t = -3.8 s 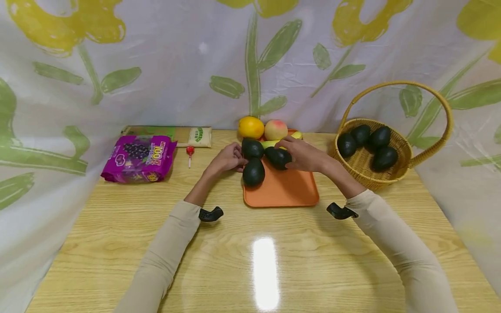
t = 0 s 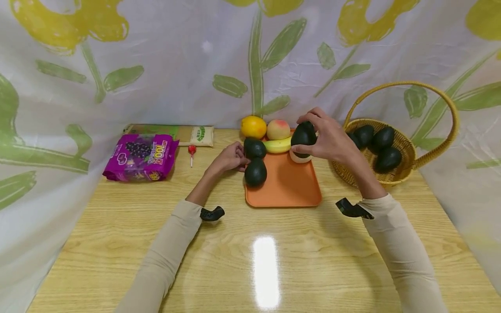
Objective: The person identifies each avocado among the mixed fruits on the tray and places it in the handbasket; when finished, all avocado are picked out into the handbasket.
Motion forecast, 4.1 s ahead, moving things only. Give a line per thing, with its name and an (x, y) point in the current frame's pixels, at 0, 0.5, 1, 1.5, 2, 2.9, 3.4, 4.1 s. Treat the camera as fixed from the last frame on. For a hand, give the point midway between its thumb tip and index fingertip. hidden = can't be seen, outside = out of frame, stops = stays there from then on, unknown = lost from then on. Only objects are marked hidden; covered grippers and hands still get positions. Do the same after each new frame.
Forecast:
dark green avocado: (304, 139) (327, 129) (332, 133) (333, 129) (335, 127) (371, 127) (377, 143) (371, 153)
right hand: (288, 139) (312, 127) (318, 128) (318, 127) (321, 124) (354, 122) (362, 135) (358, 149)

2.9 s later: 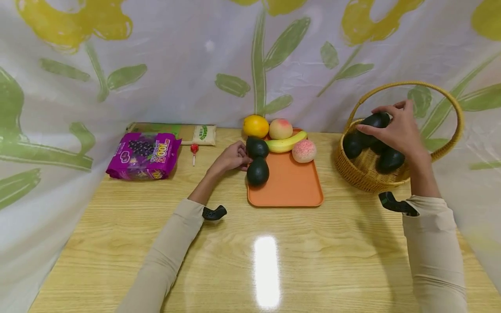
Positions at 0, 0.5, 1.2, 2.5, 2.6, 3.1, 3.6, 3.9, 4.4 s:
dark green avocado: (374, 127) (380, 143) (374, 153) stops
right hand: (357, 121) (365, 136) (361, 149) (361, 128) (359, 127) (345, 127) (319, 137) (305, 146) (288, 156)

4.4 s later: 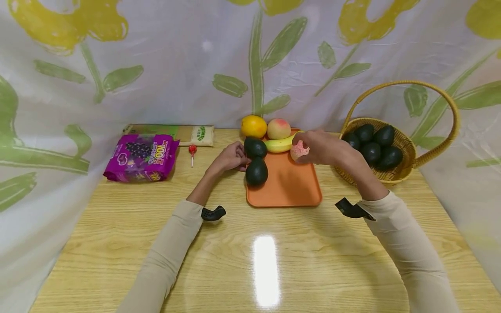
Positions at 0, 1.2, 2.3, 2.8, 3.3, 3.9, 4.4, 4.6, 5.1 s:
dark green avocado: (257, 172) (257, 172) (257, 174) (258, 174) (263, 173) (292, 142) (334, 125) (347, 125) (360, 144)
right hand: (287, 156) (247, 163) (246, 179) (248, 183) (254, 180) (276, 145) (321, 124) (333, 123) (348, 142)

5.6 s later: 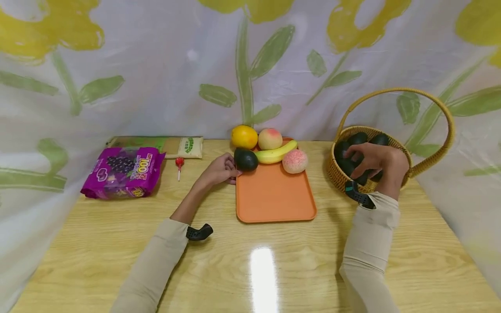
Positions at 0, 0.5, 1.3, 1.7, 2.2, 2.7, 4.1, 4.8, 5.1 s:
right hand: (340, 166) (344, 167) (344, 159) (333, 150) (300, 141) (269, 143) (236, 164) (240, 170) (240, 171)

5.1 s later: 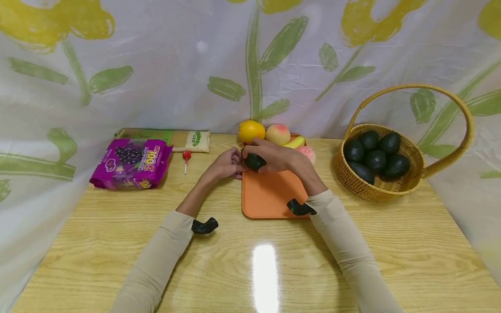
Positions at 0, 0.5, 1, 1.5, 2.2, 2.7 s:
dark green avocado: (255, 161) (265, 149) (288, 139) (309, 133) (353, 140) (378, 153)
right hand: (246, 166) (255, 152) (276, 143) (299, 139) (339, 140) (365, 153)

